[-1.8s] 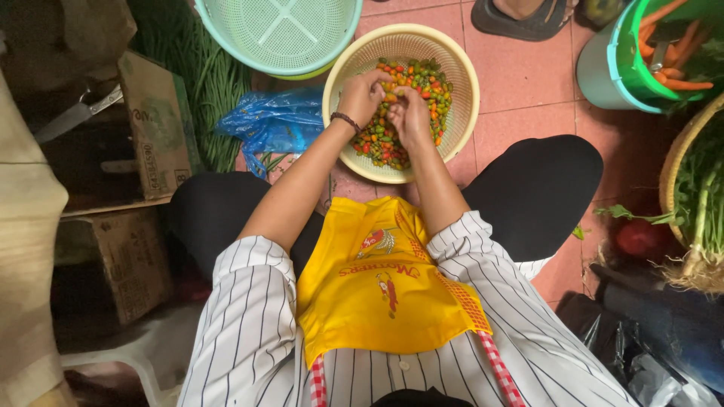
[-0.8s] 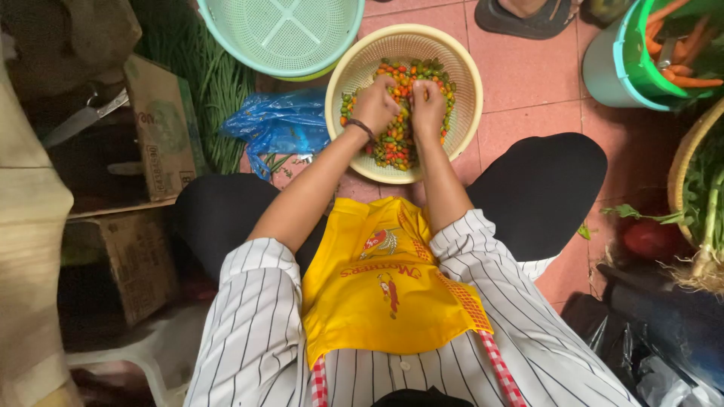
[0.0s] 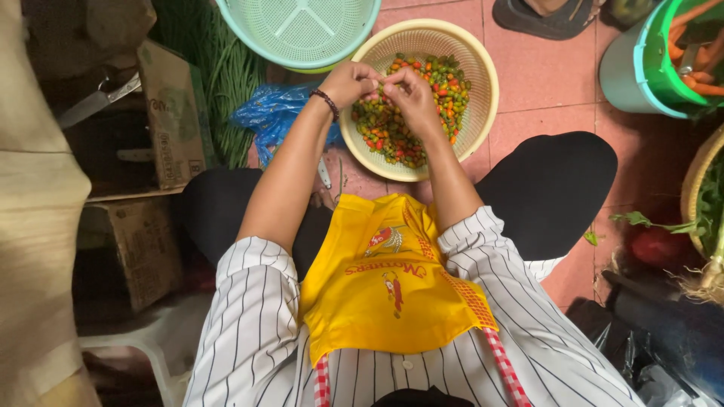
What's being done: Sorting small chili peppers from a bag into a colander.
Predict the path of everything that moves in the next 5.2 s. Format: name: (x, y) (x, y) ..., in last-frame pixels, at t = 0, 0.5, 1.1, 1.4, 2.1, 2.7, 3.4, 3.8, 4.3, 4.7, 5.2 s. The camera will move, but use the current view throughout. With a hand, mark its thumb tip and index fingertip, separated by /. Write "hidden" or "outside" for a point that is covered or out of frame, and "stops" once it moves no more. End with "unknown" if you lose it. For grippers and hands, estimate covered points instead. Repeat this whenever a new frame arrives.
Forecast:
left hand: (377, 84)/(381, 83) (322, 89)/(307, 79) (377, 79)/(376, 78) (373, 81)/(374, 76) (320, 62)/(320, 64) (379, 82)/(376, 85) (379, 70)/(375, 62) (296, 83)/(294, 79) (391, 82)/(387, 75) (388, 93)/(389, 88) (371, 74)/(374, 61)
right hand: (384, 85)/(386, 84) (375, 114)/(385, 109) (379, 91)/(381, 84) (378, 93)/(384, 79) (375, 114)/(372, 105) (388, 94)/(390, 87) (386, 86)/(392, 73) (430, 81)/(444, 85) (405, 76)/(401, 76) (395, 89)/(392, 93) (408, 82)/(408, 86)

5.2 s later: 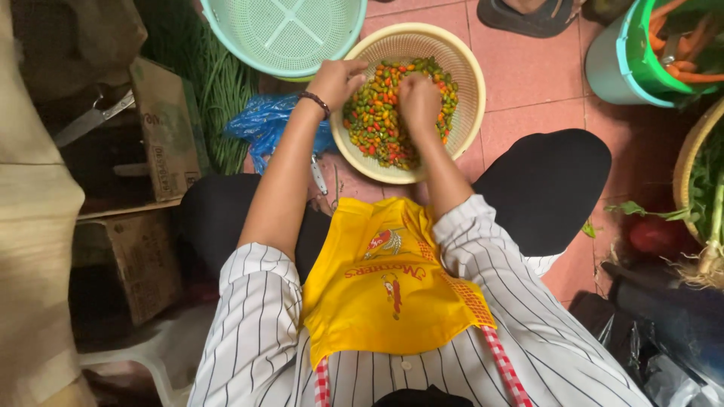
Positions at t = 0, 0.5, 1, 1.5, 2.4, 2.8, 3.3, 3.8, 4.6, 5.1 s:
left hand: (364, 79)/(365, 65) (358, 71)/(360, 66) (367, 76)/(365, 70) (387, 82)/(385, 78) (372, 91)/(374, 84) (375, 95)/(380, 86) (362, 82)/(364, 76) (377, 84)/(377, 82) (376, 93)/(374, 94) (350, 66)/(355, 74)
right hand: (400, 85)/(401, 88) (382, 91)/(385, 92) (389, 80)/(388, 69) (388, 87)/(393, 82) (398, 110)/(415, 87) (401, 89)/(399, 85) (390, 87)/(397, 76) (380, 92)/(381, 83) (389, 88)/(386, 85) (394, 78)/(397, 72)

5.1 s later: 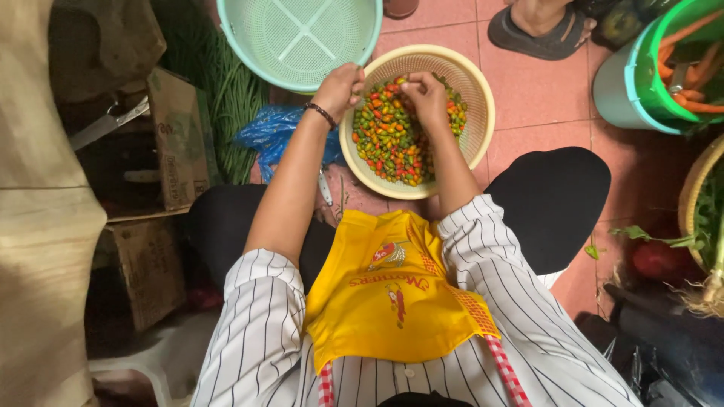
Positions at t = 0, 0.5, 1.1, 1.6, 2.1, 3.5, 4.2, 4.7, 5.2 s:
left hand: (361, 71)/(365, 79) (397, 92)/(394, 97) (333, 74)/(329, 78) (353, 87)/(346, 79) (398, 109)/(390, 102) (386, 95)/(385, 101) (387, 85)/(383, 94) (375, 82)/(370, 91) (380, 85)/(377, 90)
right hand: (404, 85)/(407, 79) (401, 93)/(406, 93) (352, 150)/(351, 138) (395, 111)/(399, 107) (400, 96)/(403, 108) (399, 94)/(399, 97) (391, 98)/(394, 94) (391, 95)/(396, 90) (386, 96)/(386, 104)

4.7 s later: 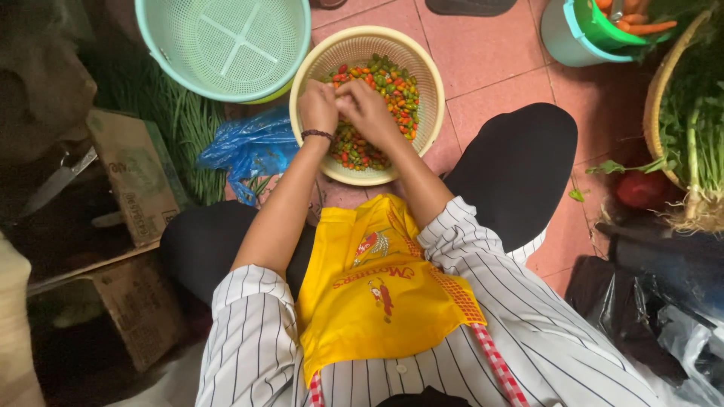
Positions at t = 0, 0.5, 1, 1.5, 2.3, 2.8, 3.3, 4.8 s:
left hand: (329, 82)/(327, 91) (334, 84)/(334, 89) (237, 108)/(229, 109) (322, 133)/(318, 139) (327, 117)/(330, 118) (331, 131)/(331, 121) (337, 127)/(340, 120) (348, 93)/(341, 96)
right hand: (346, 93)/(350, 87) (341, 95)/(344, 102) (360, 151)/(367, 141) (356, 156)/(369, 152) (330, 139)/(333, 141) (349, 154)/(349, 149) (363, 116)/(364, 111) (347, 99)/(353, 103)

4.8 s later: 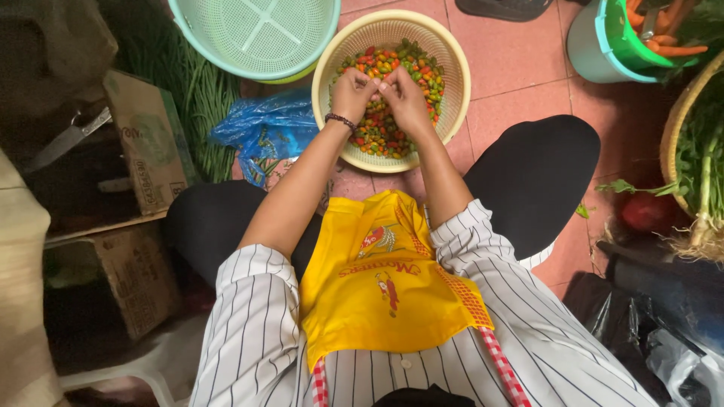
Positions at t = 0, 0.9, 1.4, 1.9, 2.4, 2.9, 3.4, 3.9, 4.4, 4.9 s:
left hand: (378, 79)/(370, 81) (291, 105)/(278, 89) (376, 94)/(369, 106) (369, 108)/(365, 117) (314, 102)/(301, 96) (342, 83)/(343, 88) (327, 82)/(327, 83) (388, 95)/(376, 88) (370, 100)/(371, 94) (375, 96)/(371, 95)
right hand: (379, 84)/(385, 89) (387, 138)/(396, 132) (372, 107)/(375, 109) (374, 101)/(378, 98) (375, 115)/(377, 108) (364, 103)/(363, 97) (395, 90)/(397, 88) (387, 83)/(385, 80) (372, 91)/(376, 88) (374, 87)/(374, 89)

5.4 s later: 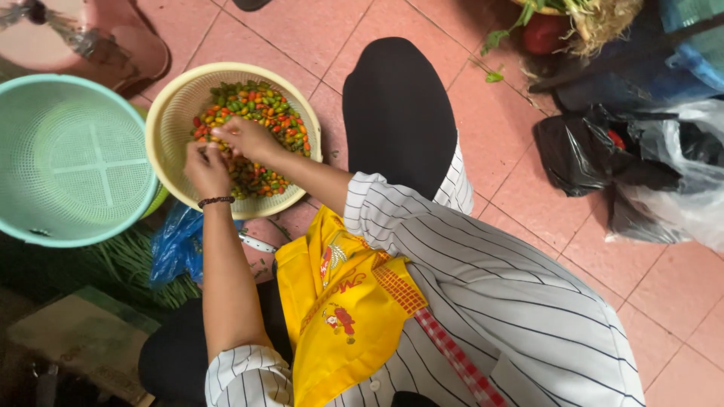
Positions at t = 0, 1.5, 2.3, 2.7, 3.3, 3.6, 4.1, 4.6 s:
red plastic bag: (545, 34) (542, 81) (508, 98) (508, 116) (502, 96) (494, 97) (516, 79) (441, 25)
left hand: (218, 143)/(217, 146) (195, 266)/(204, 265) (349, 236)/(349, 240) (348, 225)/(348, 229) (311, 240)/(313, 240) (379, 226)/(376, 226) (357, 220)/(357, 217) (299, 183)/(310, 179)
right hand: (213, 132)/(223, 139) (525, 75)/(549, 72) (491, 144)/(489, 139) (522, 140)/(521, 141) (496, 104)/(511, 104) (487, 106)/(504, 103) (496, 94)/(513, 82) (428, 25)/(448, 3)

